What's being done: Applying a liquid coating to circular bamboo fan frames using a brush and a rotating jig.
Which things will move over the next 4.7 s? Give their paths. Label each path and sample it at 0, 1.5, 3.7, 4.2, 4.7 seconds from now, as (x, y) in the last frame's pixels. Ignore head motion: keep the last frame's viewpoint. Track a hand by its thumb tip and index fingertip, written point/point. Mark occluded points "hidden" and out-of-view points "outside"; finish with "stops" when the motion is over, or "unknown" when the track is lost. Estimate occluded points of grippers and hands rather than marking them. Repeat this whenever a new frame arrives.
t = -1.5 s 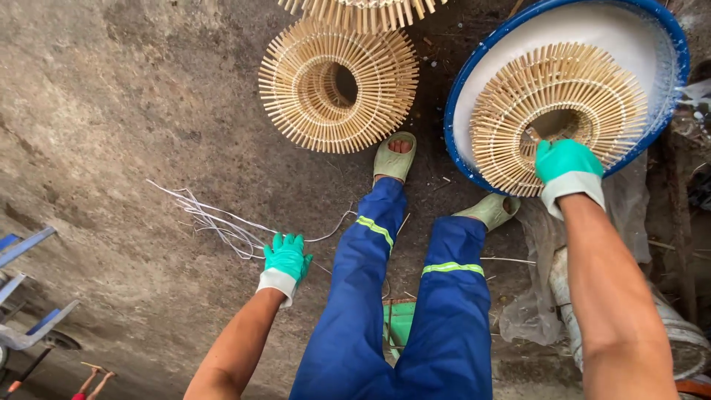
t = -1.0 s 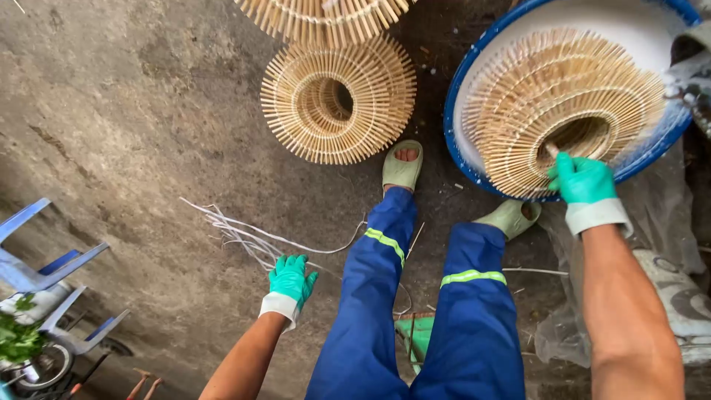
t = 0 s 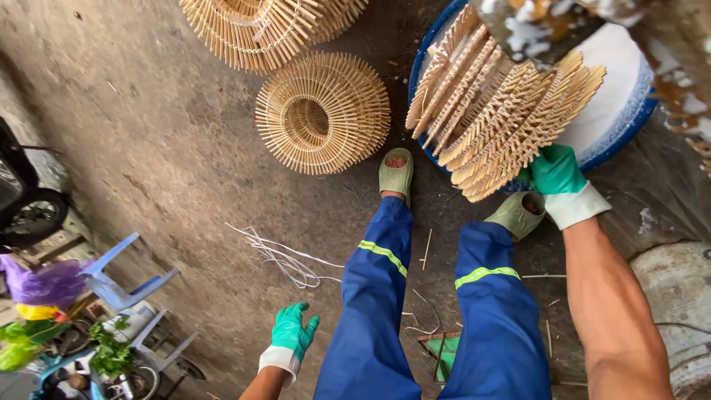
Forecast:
bunch of round bamboo frames: (505, 106) (520, 190) hidden outside hidden
left hand: (316, 319)/(307, 303) (221, 265)/(211, 250) unknown
right hand: (528, 143)/(520, 151) (486, 253)/(463, 250) unknown

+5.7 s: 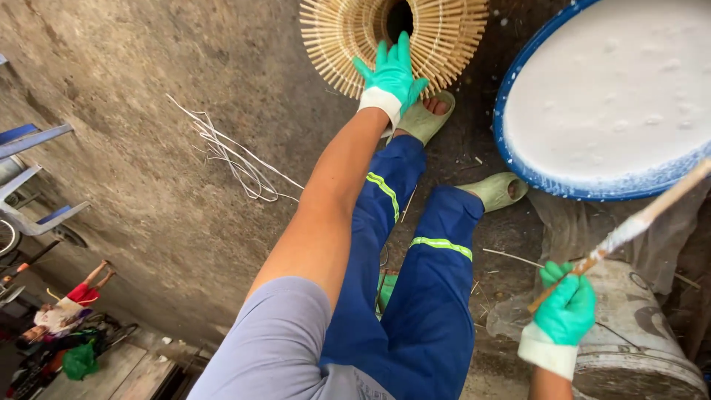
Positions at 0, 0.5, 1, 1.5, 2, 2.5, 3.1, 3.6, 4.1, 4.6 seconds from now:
wooden dipping stick: (628, 230) (589, 198) (605, 208) (610, 175) (605, 124) (577, 127) (585, 147) (613, 230) (641, 211) (621, 144)
small stack of round bamboo frames: (393, 24) (401, 30) (558, 101) (600, 86) hidden hidden (597, 112) (642, 173) (688, 176) (636, 99)
small stack of round bamboo frames: hidden hidden (414, 28) (414, 28) (413, 24) (412, 26) (419, 36) (540, 84) (635, 94) hidden
left hand: (425, 85)/(403, 33) (424, 93)/(410, 42) (517, 154)/(539, 127) (494, 137)/(516, 107) (417, 99)/(409, 44) (415, 91)/(415, 44) (436, 93)/(420, 49) (489, 137)/(512, 102) (547, 126)/(572, 107) (408, 97)/(401, 51)
right hand: (571, 279)/(564, 268) (567, 261)/(561, 251) (593, 278)/(595, 267) (611, 221)/(609, 230) (616, 177)/(614, 182) (591, 154)/(581, 163) (600, 196)/(582, 205) (626, 275)/(607, 275) (645, 263)/(629, 260) (631, 166)/(638, 183)

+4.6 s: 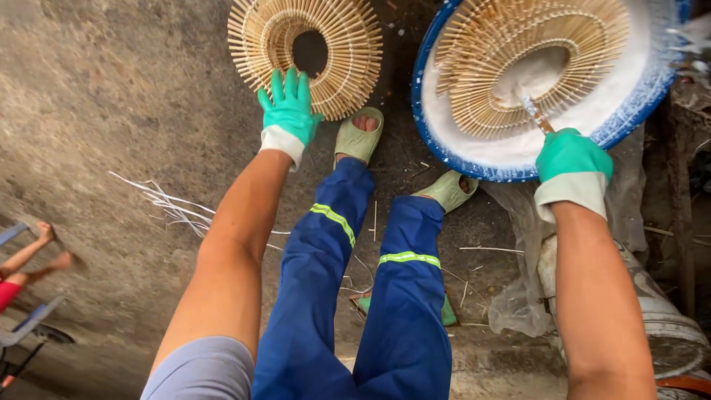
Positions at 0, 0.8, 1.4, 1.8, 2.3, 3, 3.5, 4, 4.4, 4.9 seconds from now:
wooden dipping stick: (535, 114) (510, 108) (508, 105) (508, 103) (505, 107) (533, 150) (582, 216) (567, 138) (551, 110) (562, 94)
small stack of round bamboo frames: (531, 69) (510, 81) (507, 74) (509, 71) (519, 79) (534, 112) (593, 170) (576, 111) (538, 96) (534, 99)
small stack of round bamboo frames: hidden hidden hidden hidden hidden (519, 99) (581, 139) (565, 82) (535, 62) (534, 69)
small stack of round bamboo frames: (304, 47) (296, 44) (306, 53) (306, 51) (278, 123) (325, 144) (553, 70) (561, 44) (533, 16) (527, 26)
left hand: (322, 117)/(302, 74) (344, 99)/(316, 59) (352, 105)/(330, 65) (345, 101)/(330, 63) (313, 180)/(299, 145) (333, 197)/(322, 159) (462, 119)/(462, 93) (351, 143)/(360, 134) (303, 135)/(291, 106) (333, 115)/(320, 75)
right hand: (550, 133)/(563, 148) (533, 135)/(544, 150) (530, 131)/(538, 149) (528, 130)/(534, 145) (526, 135)/(520, 146) (560, 174)/(547, 187) (598, 240)/(583, 247) (582, 176)/(571, 183) (579, 153)/(578, 149) (584, 107)/(594, 109)

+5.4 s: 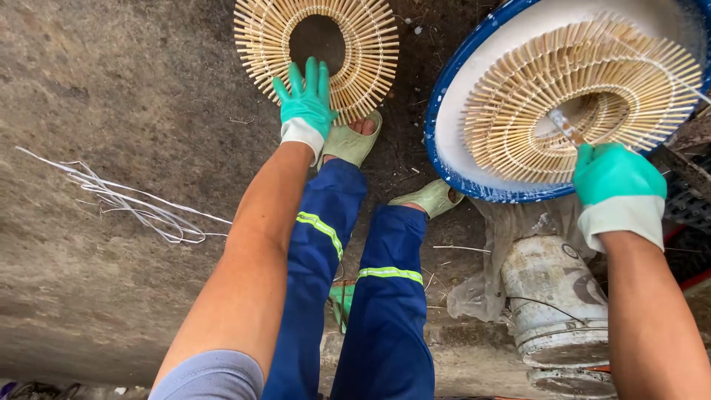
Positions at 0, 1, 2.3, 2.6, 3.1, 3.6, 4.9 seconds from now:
wooden dipping stick: (567, 128) (535, 143) hidden hidden hidden hidden (529, 144)
small stack of round bamboo frames: (578, 114) (551, 125) (551, 166) (564, 200) (588, 207) (564, 159) (554, 134)
small stack of round bamboo frames: (580, 89) (541, 98) (536, 134) (567, 162) (583, 170) hidden hidden
small stack of round bamboo frames: (583, 53) (540, 61) (516, 96) (562, 121) (579, 139) hidden hidden
small stack of round bamboo frames: (317, 44) (306, 58) (335, 124) (480, 68) (550, 97) (582, 42) (576, 47)
left hand: (336, 114)/(321, 64) (337, 122)/(320, 84) (321, 192)/(332, 160) (424, 157)/(432, 121) (441, 178)/(453, 154) (196, 271)/(189, 246) (206, 307)/(191, 284)
right hand: (585, 147)/(595, 168) (544, 162)/(543, 172) (556, 187)/(538, 193) (593, 226)/(580, 220) (581, 234)/(569, 232) (548, 170)/(548, 169) (530, 155)/(519, 161)

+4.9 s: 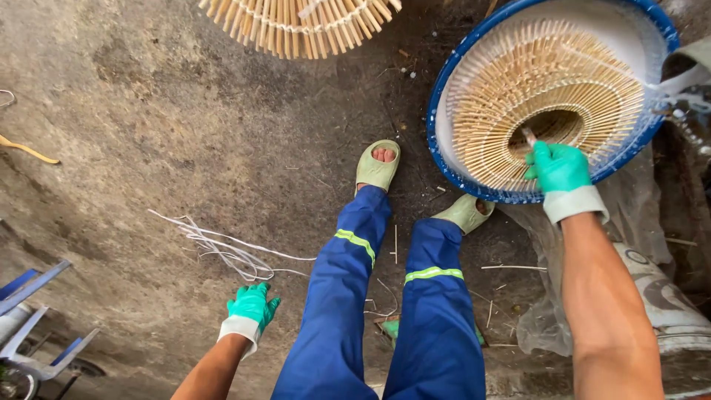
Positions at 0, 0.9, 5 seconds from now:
small stack of round bamboo frames: (550, 124) (558, 151) hidden
small stack of round bamboo frames: (539, 53) (503, 74) hidden
left hand: (278, 303)/(268, 285) (284, 344)/(269, 329) outside
right hand: (533, 145)/(526, 153) (549, 168)/(541, 174) unknown

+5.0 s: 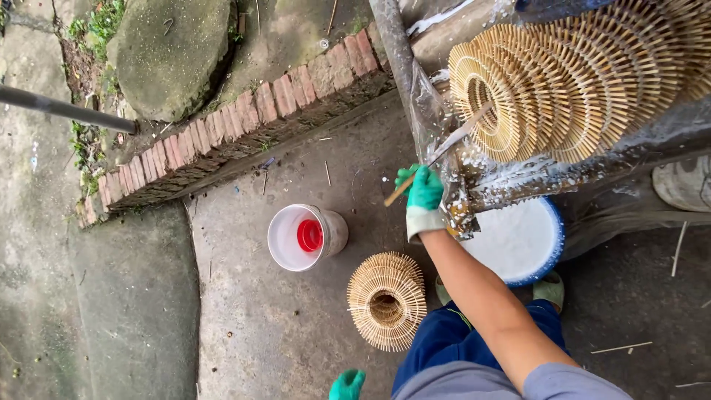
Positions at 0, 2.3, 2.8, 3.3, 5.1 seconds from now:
wooden dipping stick: (442, 150) outside outside outside hidden
right hand: (424, 167)/(413, 166) outside outside outside unknown

